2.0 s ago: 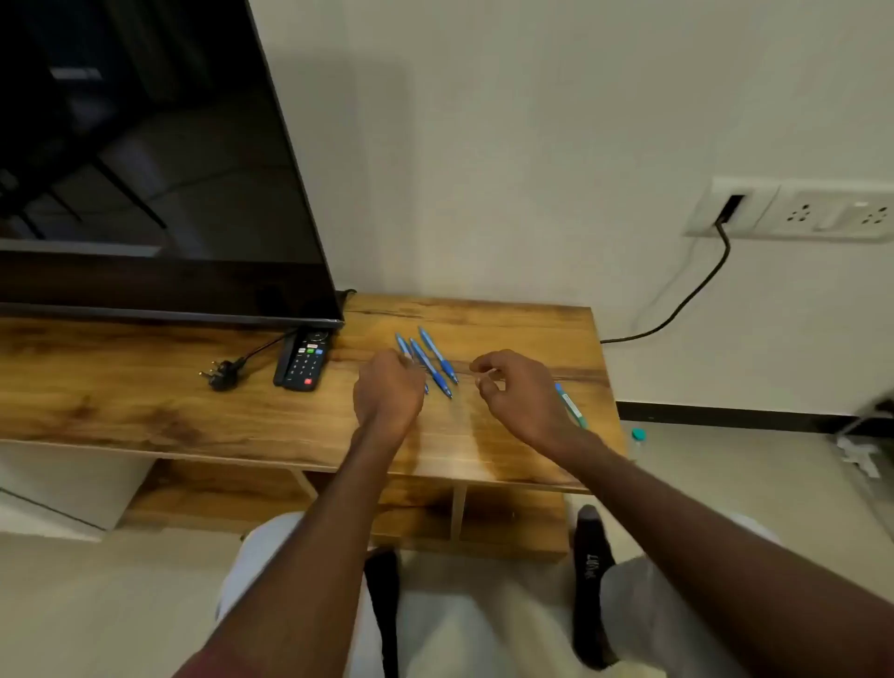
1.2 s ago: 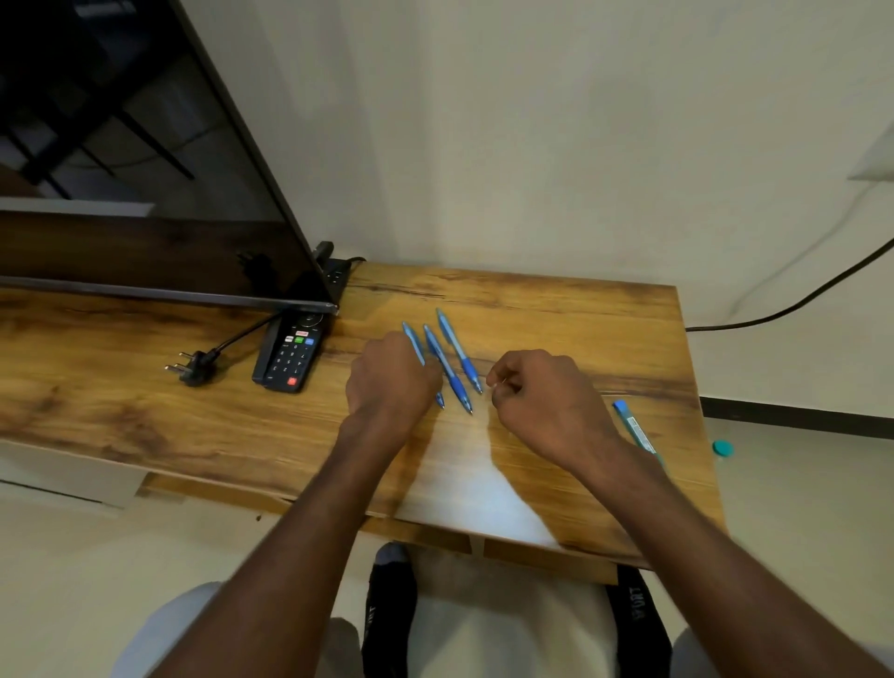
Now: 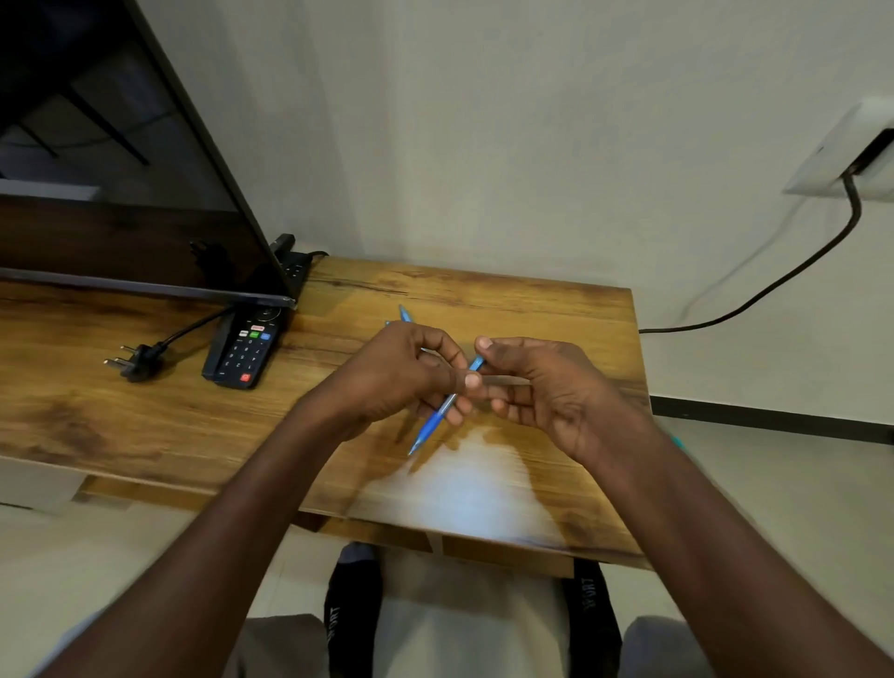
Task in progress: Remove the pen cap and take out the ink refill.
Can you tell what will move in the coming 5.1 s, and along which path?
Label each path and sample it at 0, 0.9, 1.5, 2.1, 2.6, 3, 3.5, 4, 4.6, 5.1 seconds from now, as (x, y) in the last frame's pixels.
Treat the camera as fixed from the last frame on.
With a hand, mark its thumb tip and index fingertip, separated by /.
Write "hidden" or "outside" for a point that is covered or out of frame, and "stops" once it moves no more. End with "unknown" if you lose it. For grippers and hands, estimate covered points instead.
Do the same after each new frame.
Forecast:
blue mechanical pencil: (446, 407) (479, 368) (417, 397) (415, 419) (390, 453) (371, 449) (378, 477) (386, 480) (419, 456) (419, 456)
teal lead refill case: (592, 428) (592, 428) (592, 428) (592, 428) (592, 428) (592, 428) hidden hidden (598, 455) (536, 399)
blue square refill case cap: (577, 404) (577, 404) (577, 404) (577, 404) (577, 404) (577, 404) hidden hidden hidden (514, 367)
small light blue pencil cap: (479, 362) hidden hidden hidden hidden hidden (465, 407) stops
left hand: (473, 381)/(460, 377) (486, 359)/(500, 366) (463, 360)/(461, 359) (458, 380)/(461, 387) (444, 417)/(452, 419) (428, 422)/(427, 411) (444, 441)/(442, 418) (449, 435)/(442, 409) (474, 411)/(441, 402) (486, 343)/(478, 361)
right hand: (474, 343)/(476, 351) (501, 333)/(500, 343) (479, 344)/(470, 349) (478, 363)/(473, 373) (490, 371)/(484, 380) (468, 402)/(473, 409) (468, 405)/(477, 406) (496, 392)/(484, 396) (566, 407)/(581, 391) (525, 365)/(512, 356)

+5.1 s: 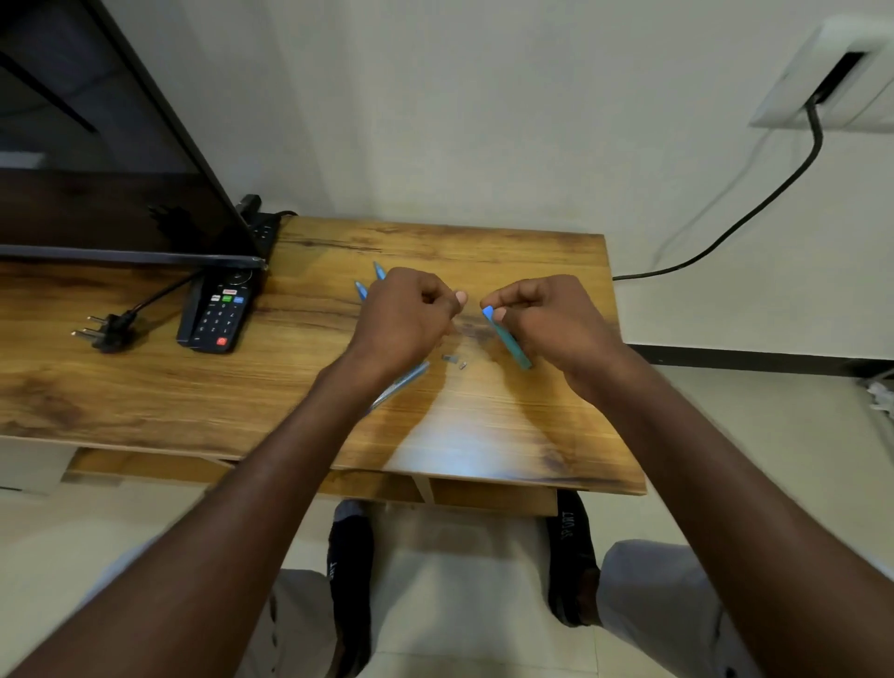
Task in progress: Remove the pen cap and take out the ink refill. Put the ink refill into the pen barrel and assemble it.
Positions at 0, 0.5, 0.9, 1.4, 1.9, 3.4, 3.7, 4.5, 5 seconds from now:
teal lead refill case: (511, 343) (484, 328) (480, 327) (476, 326) (479, 315) (510, 278) (515, 279) (479, 288) (477, 283)
blue square refill case cap: (489, 313) (459, 302) (454, 299) (452, 304) (432, 286) (455, 330) (448, 328) hidden hidden
left hand: (460, 291)/(454, 310) (462, 288)/(458, 304) (452, 282)/(454, 302) (449, 288)/(452, 309) (429, 281)/(433, 282) (471, 314)/(484, 308) (472, 301)/(478, 304) (454, 274)/(456, 293) (446, 260)/(449, 280)
right hand: (499, 311)/(486, 303) (473, 300)/(472, 287) (466, 310)/(467, 303) (466, 318)/(469, 313) (469, 307)/(472, 301) (496, 275)/(487, 274) (501, 274)/(492, 274) (490, 287)/(483, 285) (484, 281)/(481, 278)

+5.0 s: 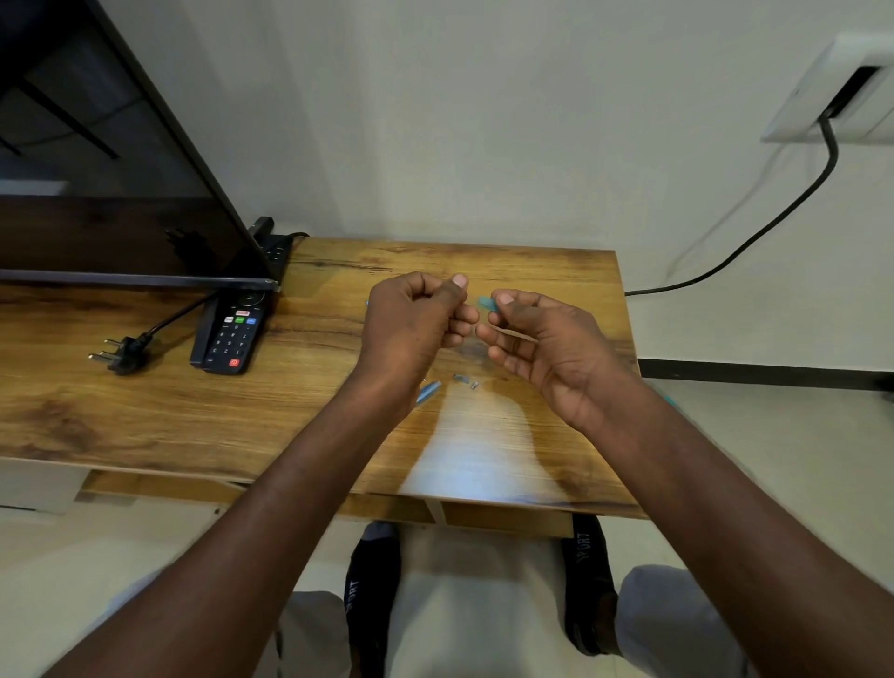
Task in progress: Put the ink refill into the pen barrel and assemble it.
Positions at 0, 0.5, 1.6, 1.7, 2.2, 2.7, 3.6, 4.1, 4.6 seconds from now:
teal lead refill case: (489, 303) (481, 307) (499, 339) (497, 332) (517, 306) (517, 307) (535, 293) (534, 288) (541, 284)
blue square refill case cap: hidden hidden (452, 318) (455, 314) (465, 309) (470, 312) hidden hidden hidden
left hand: (458, 280)/(461, 301) (435, 256)/(443, 273) (434, 281)/(445, 287) (438, 279)/(446, 284) (449, 276)/(454, 282) (458, 279)/(465, 286) (450, 281)/(462, 285) (488, 284)/(497, 301) (485, 291)/(493, 302)
right hand: (496, 301)/(493, 298) (488, 306)/(486, 304) (490, 321)/(465, 306) (482, 307)/(461, 309) (473, 312)/(477, 294) (476, 312)/(480, 311) (493, 291)/(495, 287) (489, 290)/(491, 284) (488, 296)/(496, 282)

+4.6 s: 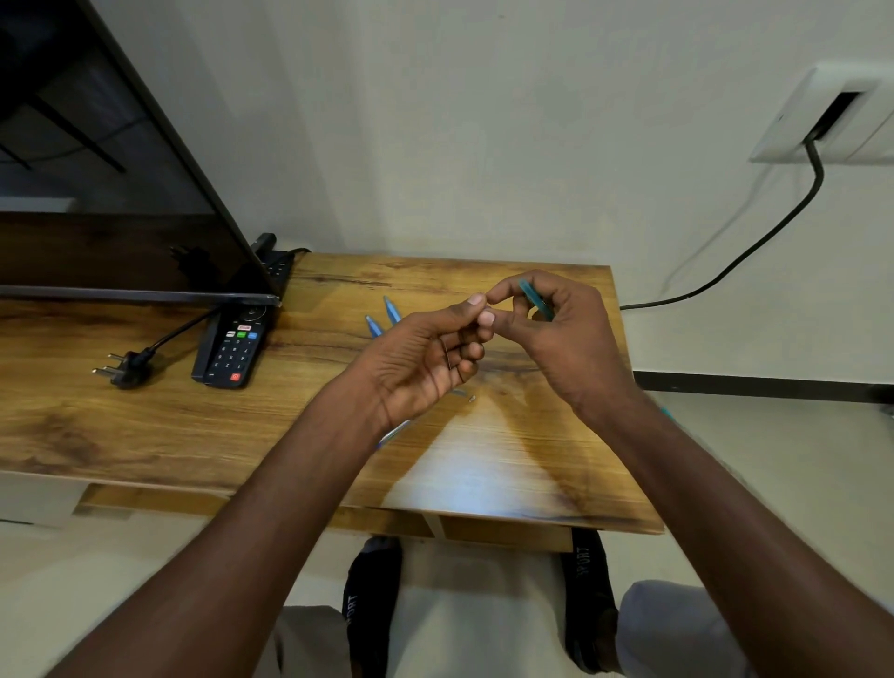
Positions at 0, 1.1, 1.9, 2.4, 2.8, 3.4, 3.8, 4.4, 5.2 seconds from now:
teal lead refill case: (536, 301) (488, 316) (484, 327) (481, 331) (480, 335) (489, 348) (494, 365) (538, 407) (529, 409)
blue square refill case cap: hidden (463, 303) (472, 317) (470, 322) (473, 325) (479, 329) (487, 329) (520, 375) hidden
left hand: (482, 307)/(490, 319) (457, 306)/(463, 302) (465, 315)/(465, 314) (466, 322)/(467, 319) (469, 325)/(472, 322) (471, 327)/(476, 329) (461, 308)/(479, 327) (444, 290)/(489, 333) (433, 293)/(481, 359)
right hand: (484, 313)/(492, 299) (490, 326)/(484, 308) (485, 331)/(486, 321) (484, 334)/(484, 324) (483, 336)/(482, 327) (486, 344)/(477, 302) (488, 343)/(481, 315) (514, 391)/(523, 369) (479, 340)/(454, 329)

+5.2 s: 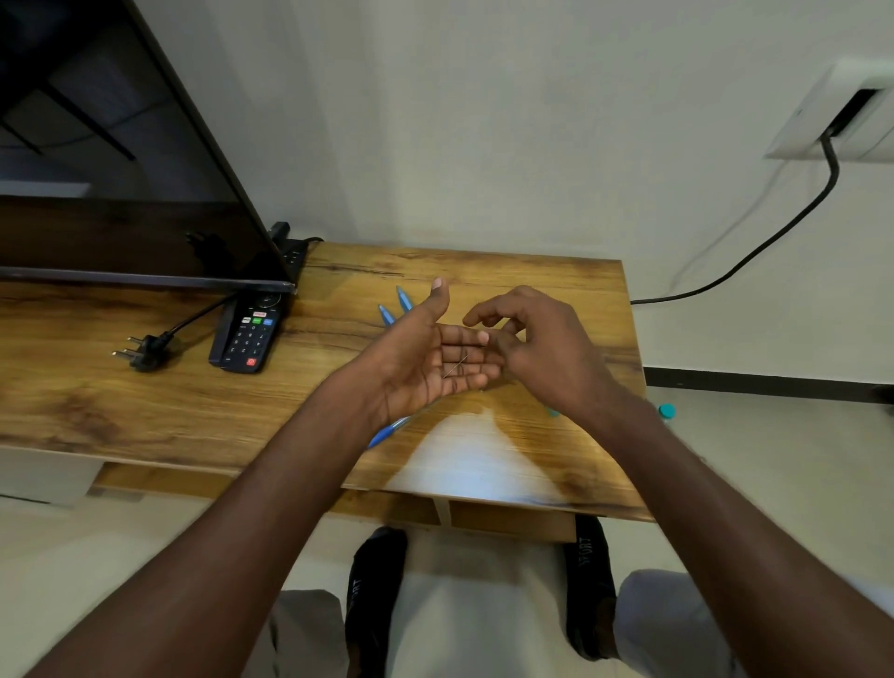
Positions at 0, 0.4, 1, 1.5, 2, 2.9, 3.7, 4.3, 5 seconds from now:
blue mechanical pencil: (388, 432) (388, 432) (388, 432) (442, 393) (442, 392) (473, 352) (475, 357) (475, 359) (475, 364)
left hand: (447, 282)/(494, 348) (463, 350)/(480, 335) (475, 339)/(489, 340) (441, 405)/(421, 385) (462, 369)/(454, 354) (483, 331)/(492, 302) (485, 333)/(493, 306) (486, 333)/(493, 307) (487, 338)/(493, 323)
right hand: (492, 329)/(468, 318) (501, 328)/(489, 332) (487, 338)/(482, 337) (500, 319)/(495, 317) (518, 287)/(517, 290) (535, 269)/(528, 274) (538, 270)/(531, 276) (535, 271)/(530, 275) (507, 292)/(504, 299)

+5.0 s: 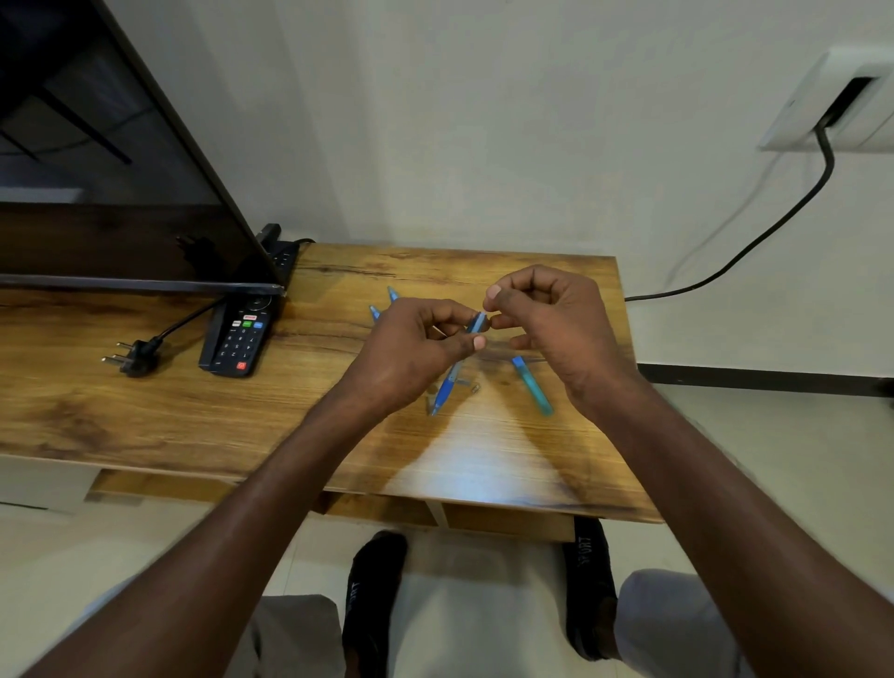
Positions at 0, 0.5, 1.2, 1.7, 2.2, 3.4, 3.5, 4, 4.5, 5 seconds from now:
blue mechanical pencil: (457, 366) (459, 360) (423, 392) (432, 390) (447, 385) (441, 391) (443, 391) (443, 389) (441, 385) (436, 382)
tiny pencil eraser plug: (475, 390) (475, 390) (473, 379) (471, 370) (476, 325) (475, 338) (474, 337) (473, 329) (464, 325) (456, 321)
left hand: (478, 338)/(483, 322) (470, 330)/(474, 318) (442, 363)/(442, 357) (452, 360)/(452, 356) (468, 355)/(470, 351) (469, 362)/(470, 356) (468, 361)/(468, 356) (464, 356)/(464, 352) (465, 348)/(462, 347) (454, 345)/(452, 346)
right hand: (496, 291)/(494, 298) (503, 288)/(485, 295) (468, 379)/(481, 374) (481, 361)/(483, 367) (492, 322)/(488, 324) (494, 331)/(482, 334) (492, 331)/(482, 334) (486, 331)/(480, 329) (481, 329)/(472, 321) (485, 320)/(480, 302)

